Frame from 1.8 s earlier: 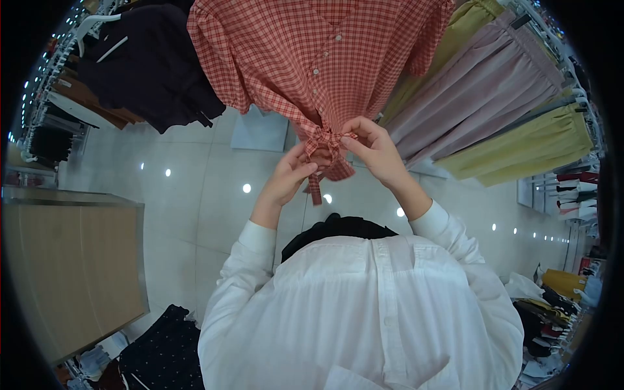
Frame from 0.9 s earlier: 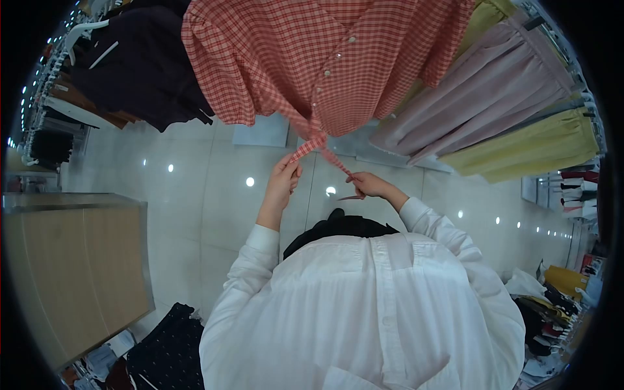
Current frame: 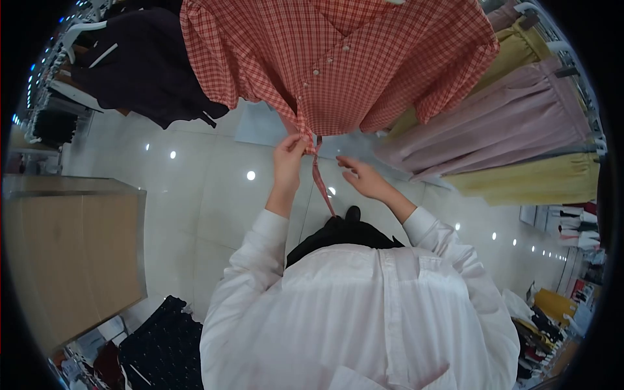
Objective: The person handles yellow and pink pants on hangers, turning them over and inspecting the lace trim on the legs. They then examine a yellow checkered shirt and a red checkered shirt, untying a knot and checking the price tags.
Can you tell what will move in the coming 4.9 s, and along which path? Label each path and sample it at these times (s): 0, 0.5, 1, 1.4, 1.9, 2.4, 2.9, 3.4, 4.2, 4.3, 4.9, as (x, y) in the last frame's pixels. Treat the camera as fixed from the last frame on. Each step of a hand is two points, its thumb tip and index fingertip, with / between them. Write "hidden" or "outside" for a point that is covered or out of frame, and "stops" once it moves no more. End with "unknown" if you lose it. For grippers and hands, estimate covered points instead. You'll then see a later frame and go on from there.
red checkered shirt on a white hanger: (330, 58) (327, 71) (328, 60) (332, 50) (334, 50) (334, 52) (327, 50) (330, 56) stops
left hand: (305, 138)/(307, 136) (313, 146)/(310, 145) (293, 140)/(299, 135) (290, 123)/(295, 118) (295, 128)/(297, 118) (272, 120)/(284, 118) (272, 122)/(280, 107) (259, 120)/(261, 121) (296, 115)/(294, 92) (296, 126)/(296, 98) (283, 123)/(280, 113)
right hand: (343, 175)/(336, 161) (309, 137)/(302, 136) (302, 130)/(295, 130) (301, 119)/(297, 111) (301, 116)/(299, 109) (305, 120)/(299, 115) (299, 121)/(289, 92) (306, 99)/(301, 96) (286, 110)/(295, 103) (282, 120)/(290, 111) (298, 112)/(298, 104)

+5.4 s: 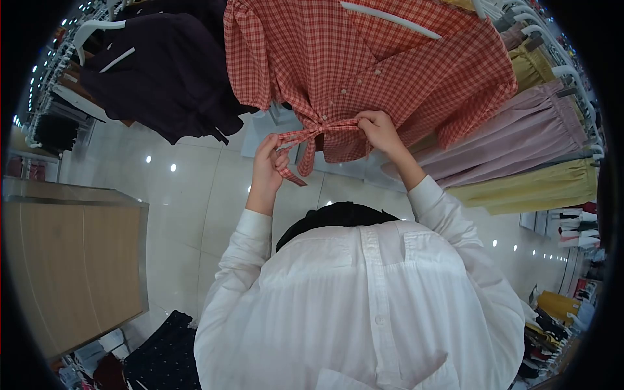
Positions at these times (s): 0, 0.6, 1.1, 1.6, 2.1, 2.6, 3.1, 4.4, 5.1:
red checkered shirt on a white hanger: (363, 78) (361, 86) (363, 73) (360, 82) (350, 82) (355, 89) (351, 105) (342, 78) (374, 79)
left hand: (274, 136)/(276, 141) (267, 141)/(270, 142) (307, 121)/(284, 98) (317, 110)/(317, 111) (318, 115)/(328, 118) (293, 111)/(308, 115) (306, 155)/(314, 138) (206, 89)/(211, 80) (298, 6)/outside
right hand: (359, 120)/(353, 121) (358, 130)/(352, 129) (382, 144)/(380, 147) (401, 142)/(411, 125) (386, 129)/(392, 118) (401, 119)/(391, 114) (401, 128)/(395, 133) (483, 82)/(513, 69) (477, 46)/(474, 34)

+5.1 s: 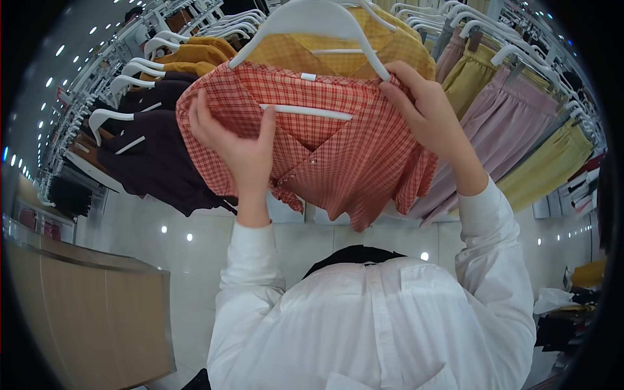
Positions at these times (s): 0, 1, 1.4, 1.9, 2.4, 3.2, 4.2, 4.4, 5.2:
red checkered shirt on a white hanger: (312, 151) (307, 152) (271, 202) (274, 249) (258, 217) (260, 165) (290, 187) (314, 189) (342, 185)
left hand: (248, 110)/(206, 97) (310, 154)/(260, 104) (254, 205)/(264, 208) (228, 294)/(231, 280) (151, 209)/(149, 208) (164, 156)/(169, 156) (147, 170)/(154, 173) (208, 185)/(212, 189) (295, 196)/(292, 189)
right hand: (386, 88)/(384, 76) (360, 118)/(351, 93) (318, 256)/(287, 218) (294, 278)/(261, 233) (317, 244)/(280, 227) (346, 206)/(319, 174) (380, 193)/(359, 177) (367, 194)/(348, 176) (370, 156)/(355, 148)

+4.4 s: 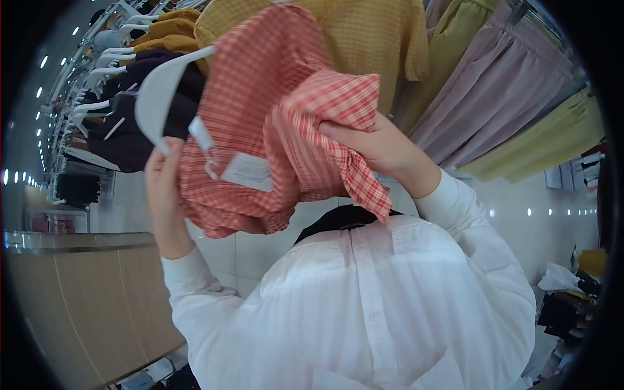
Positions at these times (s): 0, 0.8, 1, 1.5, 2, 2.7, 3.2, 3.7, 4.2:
red checkered shirt on a white hanger: (273, 132) (303, 125) (305, 125) (286, 116) (268, 128) (324, 58) (312, 49) (302, 76) (315, 88)
left hand: (177, 143)/(182, 146) (260, 142)/(257, 135) (265, 144)/(264, 139) (218, 143)/(230, 144) (311, 86)/(305, 69) (233, 33)/(224, 25) (218, 34)/(212, 28) (218, 61)/(212, 56) (247, 108)/(243, 89)
right hand: (323, 131)/(306, 115) (322, 90)/(309, 84) (342, 84)/(323, 83) (326, 111)/(329, 91) (360, 130)/(339, 76) (438, 3)/outside outside (412, 21)/(415, 6) (394, 105)/(403, 90)

